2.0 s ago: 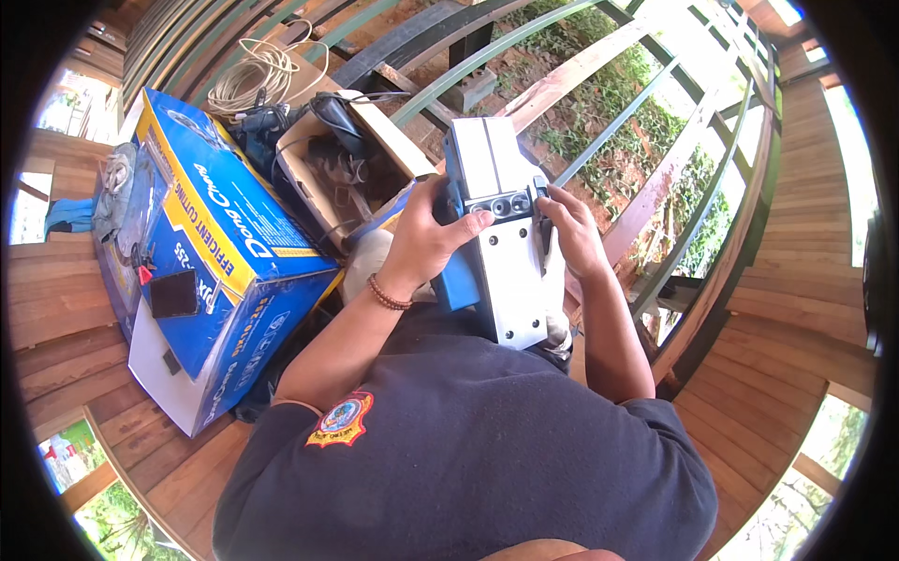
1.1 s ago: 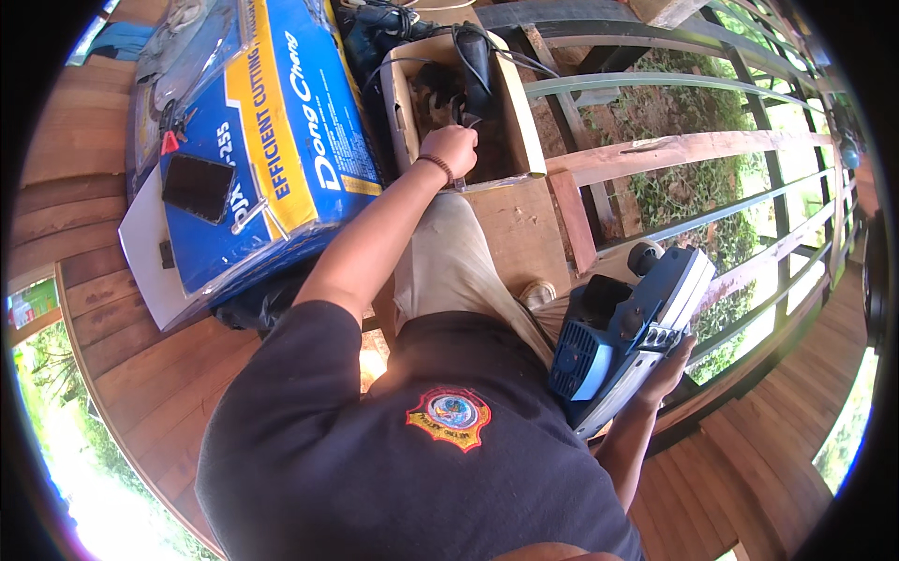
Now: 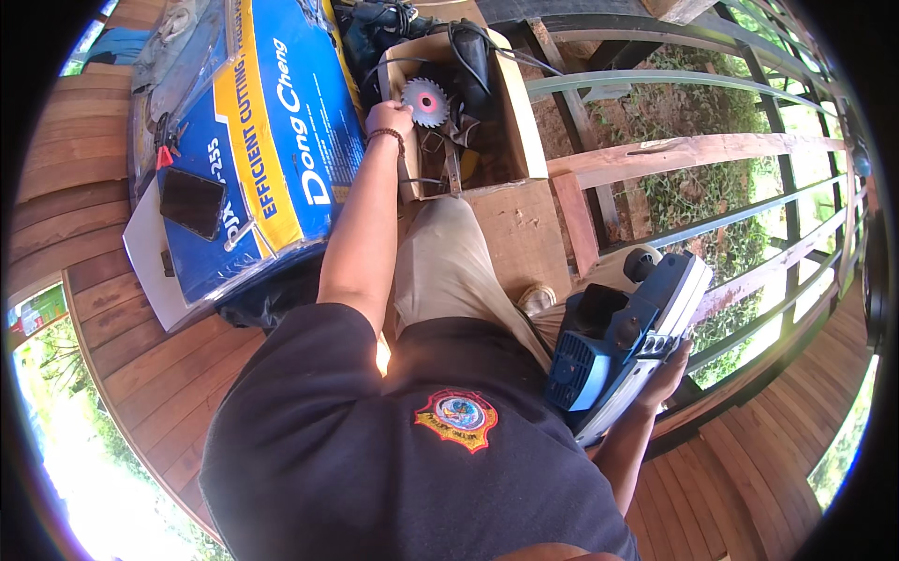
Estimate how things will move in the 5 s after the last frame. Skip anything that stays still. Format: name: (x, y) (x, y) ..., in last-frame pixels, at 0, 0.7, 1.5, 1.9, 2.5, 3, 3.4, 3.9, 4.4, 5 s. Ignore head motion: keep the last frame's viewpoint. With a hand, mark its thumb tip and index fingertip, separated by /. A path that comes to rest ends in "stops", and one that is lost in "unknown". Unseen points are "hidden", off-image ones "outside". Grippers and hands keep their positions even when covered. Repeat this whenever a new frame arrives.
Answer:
blue and silver electric planer: (628, 344) (637, 331) (630, 346) (628, 353) (613, 352) (612, 340) (605, 329) (587, 361) (587, 361) (605, 364)
small circular saw blade with red center: (426, 102) (242, 40) hidden hidden (211, 108) stops
small metal bolt: hidden hidden hidden hidden hidden hidden (522, 140) (682, 233) hidden hidden
left hand: (408, 106)/(404, 111) (203, 59)/(200, 62) (486, 137)/(489, 138) (446, 154)/(446, 155) (471, 158)/(468, 162) (459, 145)/(456, 147) (513, 141)/(515, 142) (675, 223)/(673, 218) (687, 204)/(678, 210) (601, 365)/(653, 260)
right hand: (686, 345)/(672, 320) (680, 340)/(687, 326) (687, 351)/(671, 321) (691, 354)/(673, 324) (676, 350)/(659, 326) (670, 340)/(650, 308) (658, 326)/(644, 290) (667, 311)/(670, 283) (678, 310)/(684, 296) (667, 331)/(666, 320)

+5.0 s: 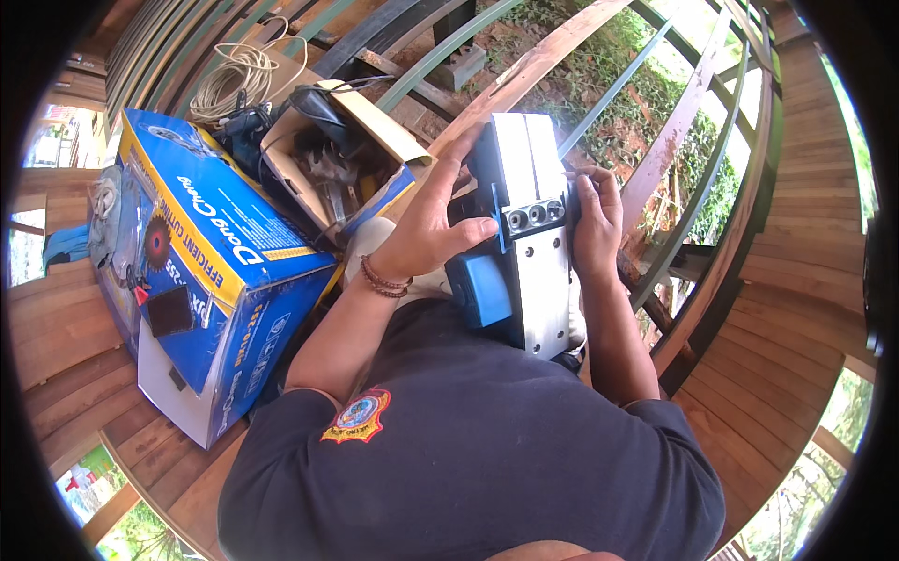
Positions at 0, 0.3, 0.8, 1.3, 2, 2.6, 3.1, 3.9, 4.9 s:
blue and silver electric planer: (515, 231) (526, 225) (530, 221) (531, 224) (529, 227) (525, 225) (533, 219) (531, 219) (527, 224)
small metal bolt: hidden hidden hidden (555, 211) (530, 213) (524, 211) hidden hidden hidden
left hand: (494, 227)/(478, 124) (497, 229)/(477, 125) (503, 224)/(487, 124) (510, 216)/(489, 119) (507, 206)/(491, 115) (507, 218)/(491, 116) (510, 218)/(491, 124) (518, 211)/(494, 118) (520, 210)/(494, 119)
right hand: (580, 180)/(572, 172) (575, 184)/(574, 177) (591, 184)/(595, 164) (558, 221)/(561, 206) (540, 229)/(541, 213) (536, 225)/(536, 210) (539, 230)/(533, 212) (531, 214)/(537, 207) (527, 206)/(540, 202)

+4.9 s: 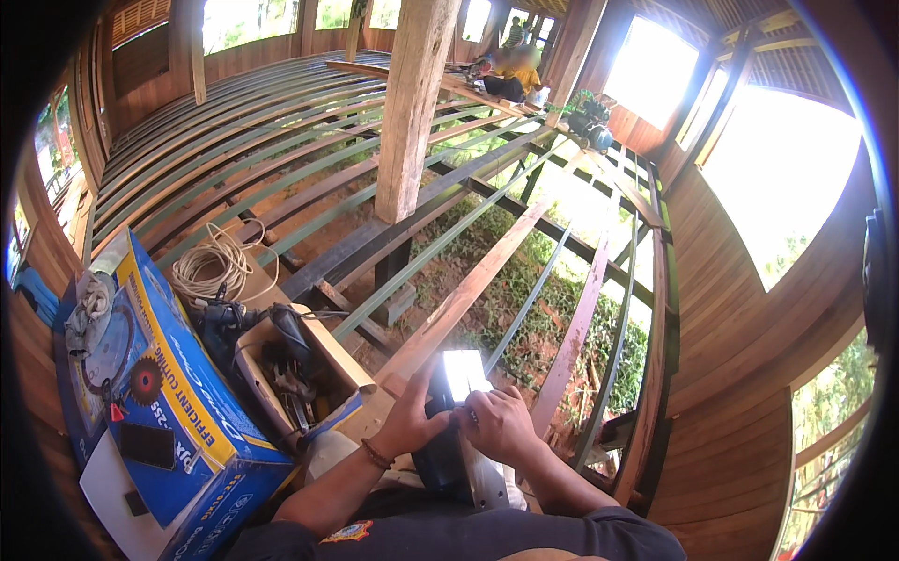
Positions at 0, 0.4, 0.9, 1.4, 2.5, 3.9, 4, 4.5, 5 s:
right hand: (460, 413)/(468, 410) (460, 419)/(464, 412) (462, 420)/(459, 409) (470, 415)/(466, 406) (465, 420)/(466, 409) (445, 422)/(458, 412) (447, 419)/(461, 411) (443, 421)/(456, 413) (445, 420)/(453, 421)

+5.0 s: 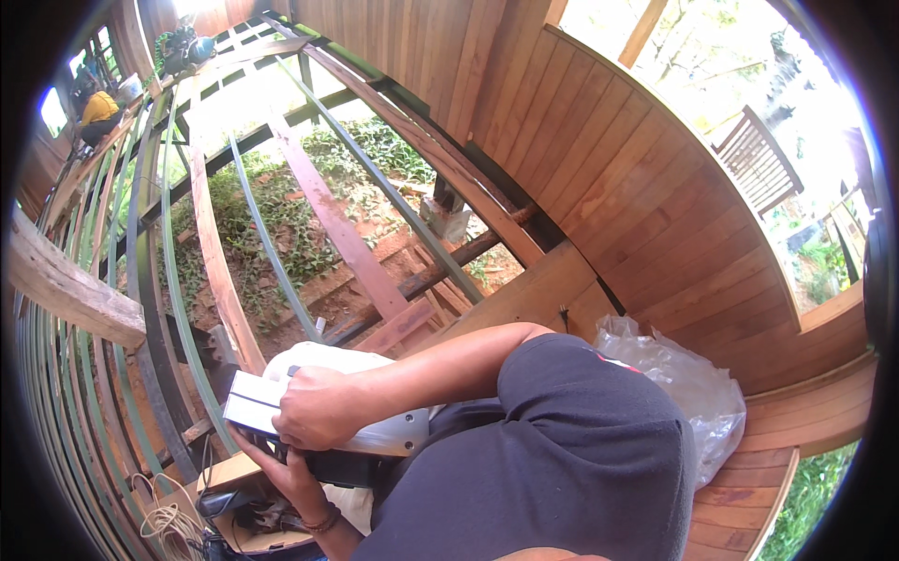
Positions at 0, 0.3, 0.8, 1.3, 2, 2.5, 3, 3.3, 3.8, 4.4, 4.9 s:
left hand: (287, 436)/(231, 419) (288, 438)/(232, 420) (309, 432)/(240, 415) (303, 429)/(238, 413) (304, 428)/(237, 412) (305, 425)/(237, 411) (305, 425)/(239, 408) (303, 424)/(239, 408) (301, 418)/(236, 406) (298, 433)/(240, 422) (265, 427)/(234, 405)
right hand: (302, 437)/(308, 424) (296, 440)/(314, 422) (303, 427)/(303, 415) (293, 426)/(300, 412) (298, 422)/(305, 409) (299, 420)/(302, 408) (298, 418)/(304, 407) (295, 418)/(303, 405) (302, 410)/(304, 401) (296, 425)/(299, 411) (289, 419)/(290, 411)

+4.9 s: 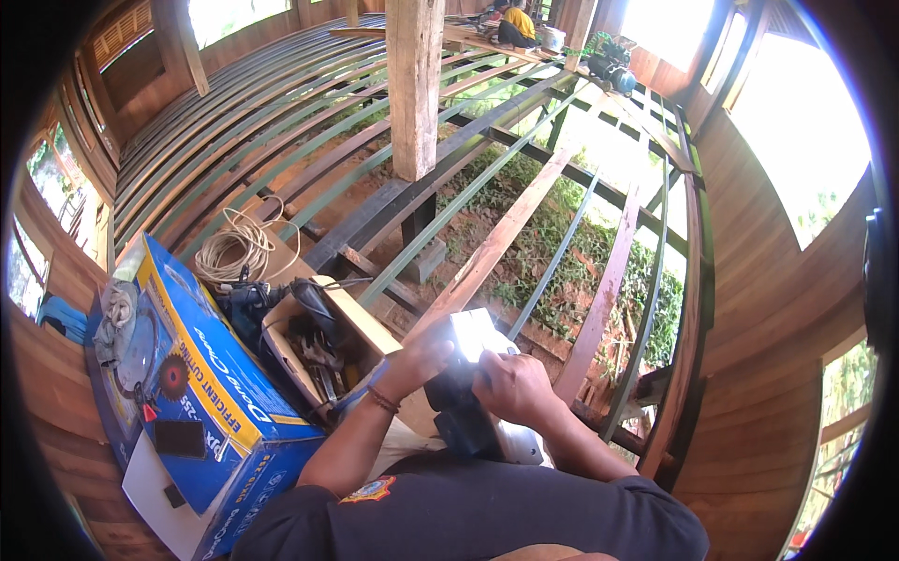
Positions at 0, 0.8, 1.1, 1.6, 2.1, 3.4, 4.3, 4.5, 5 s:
blue and silver electric planer: (480, 386) (487, 387) (499, 397) (491, 399) (494, 395) (494, 392) (489, 390) (489, 393) (481, 378)
small metal bolt: hidden hidden hidden hidden hidden hidden hidden (349, 354) (465, 405)
left hand: (454, 350)/(455, 314) (464, 338)/(470, 314) (481, 340)/(490, 330) (442, 336)/(441, 316) (144, 542)/(150, 526) (349, 372)/(346, 378) (342, 365)/(342, 370) (346, 358)/(346, 356) (451, 406)/(455, 394)
right hand: (482, 374)/(487, 372) (499, 443)/(530, 375) (506, 449)/(540, 384) (513, 391)/(514, 374) (517, 406)/(518, 384) (507, 424)/(515, 395) (506, 416)/(519, 384) (507, 418)/(521, 384) (478, 429)/(477, 407)

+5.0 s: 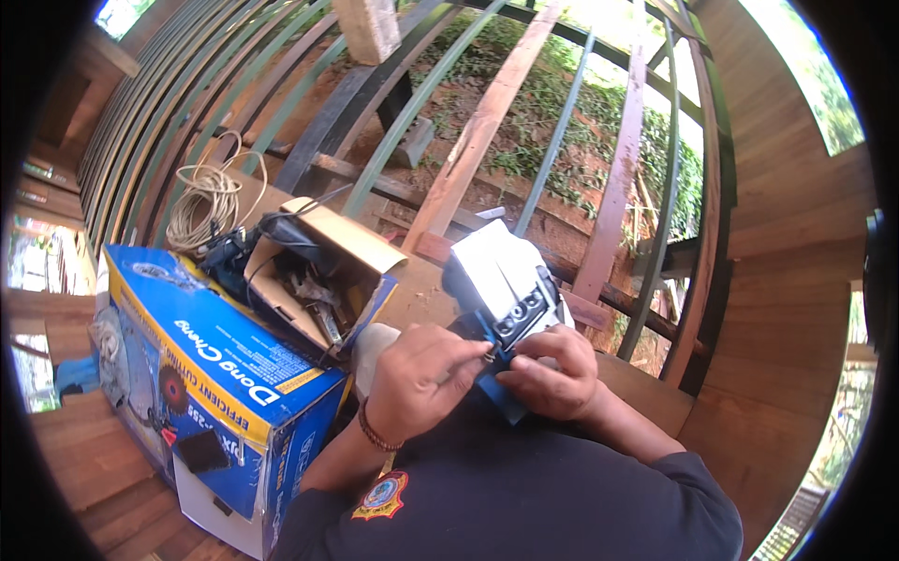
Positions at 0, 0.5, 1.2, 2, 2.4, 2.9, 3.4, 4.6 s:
blue and silver electric planer: (506, 311) (507, 318) (514, 325) stops
small metal bolt: (490, 355) hidden hidden hidden (536, 314) hidden hidden hidden
left hand: (473, 357)/(475, 342) (473, 339)/(438, 276) (496, 337)/(450, 247) (501, 332)/(453, 250) (500, 330)/(452, 248) (504, 328)/(456, 248) (500, 320)/(458, 243) (498, 317)/(460, 245)
right hand: (511, 376)/(507, 359) (526, 350)/(532, 341) (548, 279)/(541, 284) (562, 280)/(560, 272) (551, 328)/(550, 313) (540, 323)/(537, 308) (522, 322)/(535, 301) (525, 318)/(538, 302)

